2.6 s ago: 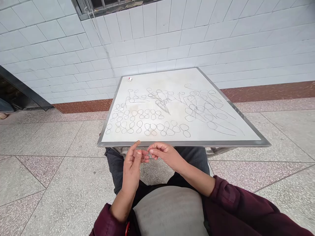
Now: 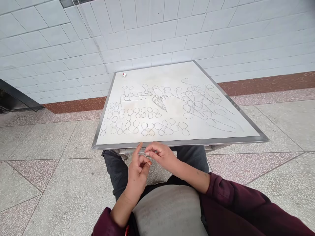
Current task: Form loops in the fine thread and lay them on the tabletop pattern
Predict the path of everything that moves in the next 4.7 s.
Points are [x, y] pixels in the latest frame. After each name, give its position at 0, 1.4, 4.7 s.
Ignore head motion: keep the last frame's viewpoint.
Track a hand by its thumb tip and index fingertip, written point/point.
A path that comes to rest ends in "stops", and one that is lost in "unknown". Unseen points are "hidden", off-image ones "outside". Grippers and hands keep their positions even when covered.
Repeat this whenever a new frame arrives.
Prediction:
thin wire thread loop: [147, 157] [150, 168] hidden
left hand: [150, 161]/[141, 144] [150, 176]/[149, 156] [133, 166]/[135, 165]
right hand: [147, 153]/[146, 155] [152, 161]/[148, 162] [136, 96]/[131, 98]

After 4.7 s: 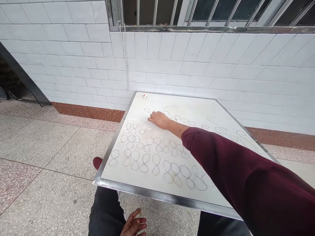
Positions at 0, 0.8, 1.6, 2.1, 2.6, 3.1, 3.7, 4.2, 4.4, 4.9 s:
thin wire thread loop: [149, 119] [177, 153] [213, 218] [217, 232] [211, 234] [204, 216] [208, 226] [201, 224] [194, 218] [182, 221]
left hand: [139, 218]/[140, 211] [169, 186]/[160, 169] [213, 223]/[195, 194] outside/[201, 202] outside/[199, 200] [208, 230]/[189, 197] outside/[196, 203] [204, 233]/[192, 199] [197, 227]/[185, 197] [183, 221]/[169, 192]
right hand: [158, 120]/[151, 121] [191, 172]/[185, 167] [223, 221]/[211, 207] [223, 232]/[216, 229] [219, 231]/[207, 235] [219, 216]/[206, 202] [217, 217]/[204, 211] [198, 208]/[188, 204] [199, 209]/[187, 202] [184, 228]/[180, 220]

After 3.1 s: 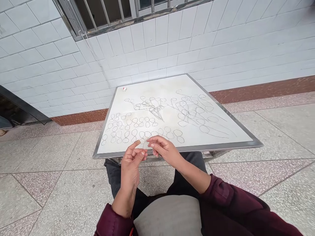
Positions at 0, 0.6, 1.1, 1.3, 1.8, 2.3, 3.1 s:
thin wire thread loop: [145, 147] [145, 150] [146, 152] [143, 150] [136, 154] [134, 154] [132, 157]
left hand: [144, 151]/[140, 142] [144, 154]/[141, 142] [143, 153]/[141, 142] [140, 152]/[137, 142] [133, 151]/[129, 143] [133, 151]/[123, 141] [131, 152]/[124, 141]
right hand: [151, 144]/[148, 141] [149, 144]/[147, 146] [145, 145]/[143, 147] [145, 146]/[142, 146] [139, 157]/[137, 155] [137, 158]/[135, 156] [134, 163]/[132, 157]

